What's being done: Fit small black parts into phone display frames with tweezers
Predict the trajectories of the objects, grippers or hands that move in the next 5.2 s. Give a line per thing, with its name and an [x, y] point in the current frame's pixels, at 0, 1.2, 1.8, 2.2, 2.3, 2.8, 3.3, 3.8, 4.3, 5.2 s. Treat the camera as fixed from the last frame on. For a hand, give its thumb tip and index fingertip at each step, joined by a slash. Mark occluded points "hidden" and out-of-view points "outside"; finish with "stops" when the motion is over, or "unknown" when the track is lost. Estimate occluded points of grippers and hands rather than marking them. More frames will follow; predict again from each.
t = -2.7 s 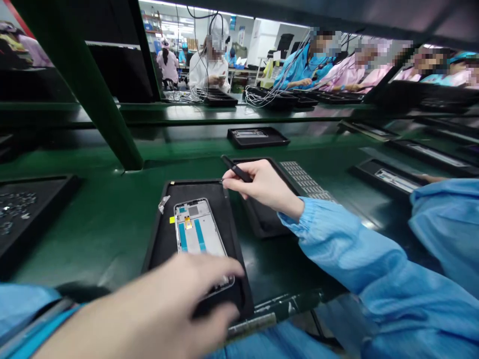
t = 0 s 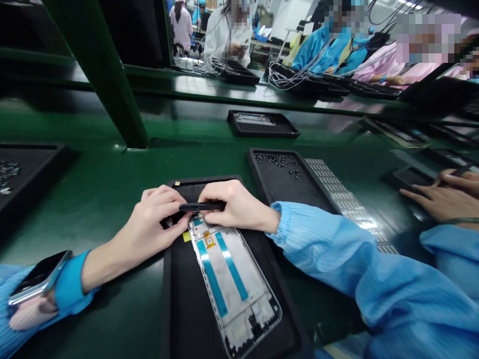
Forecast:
black tweezers: [202, 206] [209, 184] [208, 179] [220, 180] [218, 181] [217, 182] [217, 183] [215, 184] [219, 180] hidden
black foam tray: [230, 274] [230, 274] [230, 274] [230, 274] [230, 274] [230, 274] [230, 274] [230, 274] [230, 274] [206, 255]
phone display frame with blue strips: [234, 281] [234, 281] [234, 281] [234, 281] [234, 281] [234, 281] [234, 281] [234, 281] [234, 281] [214, 259]
black foam tray: [262, 124] [262, 124] [262, 124] [262, 124] [262, 124] [262, 124] [262, 124] [262, 124] [262, 124] [221, 120]
phone display frame with blue strips: [254, 119] [254, 119] [254, 119] [254, 119] [254, 119] [254, 119] [254, 119] [254, 119] [254, 119] [209, 114]
left hand: [188, 211]/[190, 214] [195, 219]/[195, 221] [193, 222]/[193, 223] [189, 220]/[192, 226] [190, 221]/[192, 225] [189, 220]/[192, 227] [190, 220]/[191, 226] [190, 220]/[190, 226] [191, 219]/[193, 223] [186, 315]/[189, 334]
right hand: [206, 213]/[202, 212] [207, 208]/[203, 210] [199, 194]/[203, 201] [192, 204]/[200, 195] [193, 202]/[202, 195] [190, 203]/[204, 201] [192, 204]/[203, 203] [191, 202]/[200, 203] [197, 195]/[205, 198] [223, 137]/[222, 129]

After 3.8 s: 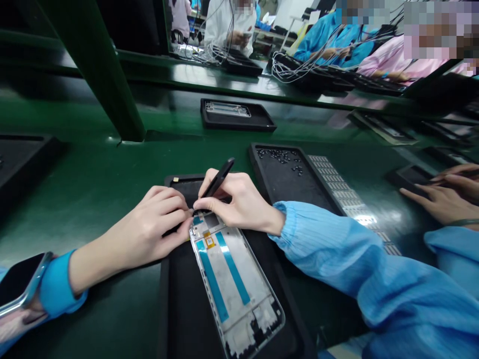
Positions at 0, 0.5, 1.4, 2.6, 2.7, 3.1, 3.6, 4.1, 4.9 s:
black tweezers: [216, 182] [220, 177] hidden [252, 273] [263, 250] [302, 156] [295, 158] [290, 145] [208, 203]
black foam tray: [231, 275] [231, 275] [207, 259] [211, 92] stops
phone display frame with blue strips: [236, 283] [236, 283] [215, 262] [218, 86] stops
black foam tray: [237, 115] [237, 115] [222, 112] [201, 253] [211, 249] [233, 275] stops
phone display frame with blue strips: [228, 110] [228, 110] [209, 105] [182, 258] [187, 260] [209, 287] stops
left hand: [189, 219]/[188, 225] [189, 218]/[192, 222] [184, 318]/[188, 337] unknown
right hand: [190, 201]/[200, 201] [196, 193]/[205, 196] [223, 131]/[223, 122] [260, 253]/[242, 249] [273, 223]/[252, 223] [297, 160]/[291, 159] [288, 165]/[289, 164] [274, 160]/[270, 162] [208, 210]/[205, 208]

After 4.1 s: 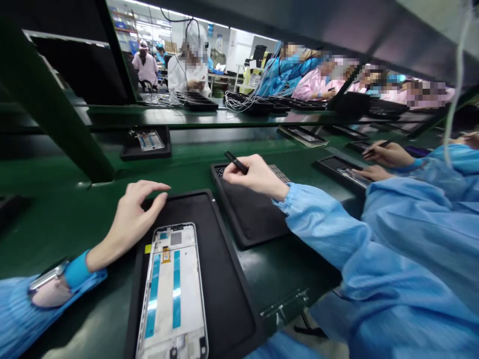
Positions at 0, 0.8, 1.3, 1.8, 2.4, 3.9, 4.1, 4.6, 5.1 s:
black tweezers: [237, 164] [173, 222] [176, 217] [183, 215] [181, 227] [177, 227] [179, 227] [178, 230] [174, 238]
left hand: [169, 195]/[170, 193] [162, 230]/[168, 228] [159, 223]/[168, 225] [156, 236]/[165, 227] [160, 242]/[161, 242] [161, 235]/[165, 235] [160, 235]/[164, 232] [159, 236]/[163, 235] [160, 240]/[169, 238]
right hand: [228, 177]/[227, 179] [173, 229]/[171, 228] [176, 220]/[170, 220] [175, 223]/[179, 227] [177, 233]/[176, 233] [176, 234]/[173, 232] [176, 234]/[174, 232] stops

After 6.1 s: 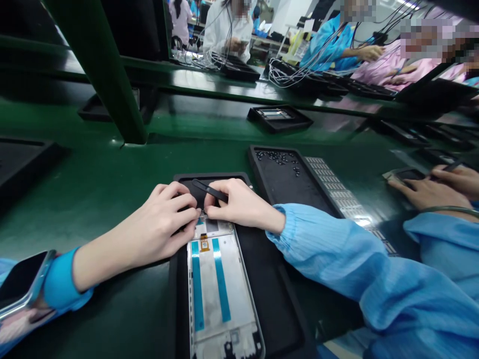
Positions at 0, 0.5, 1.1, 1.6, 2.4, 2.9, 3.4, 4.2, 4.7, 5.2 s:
black tweezers: [212, 191] [244, 174] [222, 185] [223, 183] [338, 75] hidden hidden hidden [239, 172] [271, 158]
black foam tray: [234, 269] [234, 269] [234, 269] [234, 269] [222, 216] [193, 110] [184, 103] [176, 104] [172, 103] [166, 96]
phone display frame with blue strips: [222, 285] [222, 285] [222, 285] [222, 285] [208, 220] [185, 110] [177, 101] [169, 101] [165, 101] [160, 92]
black foam tray: [280, 119] [280, 119] [280, 119] [280, 119] [280, 119] [263, 113] [253, 119] [253, 114] [228, 126] [211, 240]
phone display frame with blue strips: [275, 114] [275, 114] [275, 114] [275, 114] [275, 114] [248, 110] [242, 115] [245, 110] [229, 117] [197, 225]
left hand: [197, 219]/[198, 224] [191, 219]/[196, 222] [192, 218]/[194, 223] [192, 217]/[194, 224] [201, 281]/[196, 287] [184, 132]/[183, 126] [185, 129]/[180, 118] [188, 131]/[184, 125] [177, 121]/[173, 117] [186, 160]/[183, 153]
right hand: [209, 210]/[210, 211] [214, 171]/[214, 192] [198, 202]/[204, 199] [200, 197]/[209, 197] [301, 79]/[289, 112] [244, 119]/[249, 115] [246, 136]/[250, 126] [239, 131]/[241, 123] [262, 147]/[255, 138] unknown

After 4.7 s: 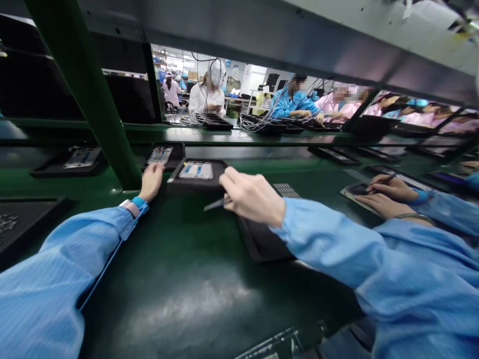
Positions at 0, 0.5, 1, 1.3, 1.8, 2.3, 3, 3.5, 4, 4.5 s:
black tweezers: [217, 203] [244, 190] [263, 181] [260, 184] [260, 186] [235, 196] [206, 215] [201, 228] [207, 214] [213, 204]
black foam tray: [198, 175] [195, 265] [220, 271] stops
phone display frame with blue strips: [196, 171] [182, 252] [202, 273] stops
left hand: [169, 168]/[166, 165] [175, 199]/[174, 192] [188, 208]/[187, 205] [189, 209]/[188, 207] [190, 208]/[189, 208] [188, 212]/[189, 211] [190, 226]/[194, 227] [189, 226]/[190, 227] [188, 224]/[190, 225] [188, 224]/[191, 221]

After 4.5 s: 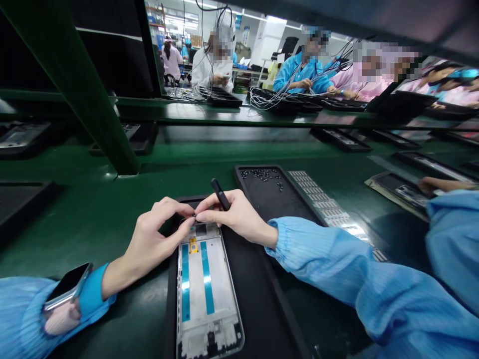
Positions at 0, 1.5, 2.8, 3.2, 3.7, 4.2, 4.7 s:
black tweezers: [221, 195] [199, 214] [194, 225] [189, 230] [197, 216] [194, 225] [195, 220]
left hand: [191, 218]/[194, 215] [182, 221]/[188, 220] [182, 227]/[189, 226] [186, 232]/[193, 231] [187, 231]/[192, 233] [189, 230]/[196, 230] [190, 223]/[193, 223]
right hand: [195, 222]/[196, 214] [197, 220]/[196, 220] [199, 227]/[198, 225] [197, 228]/[197, 228] [200, 222]/[196, 221] stops

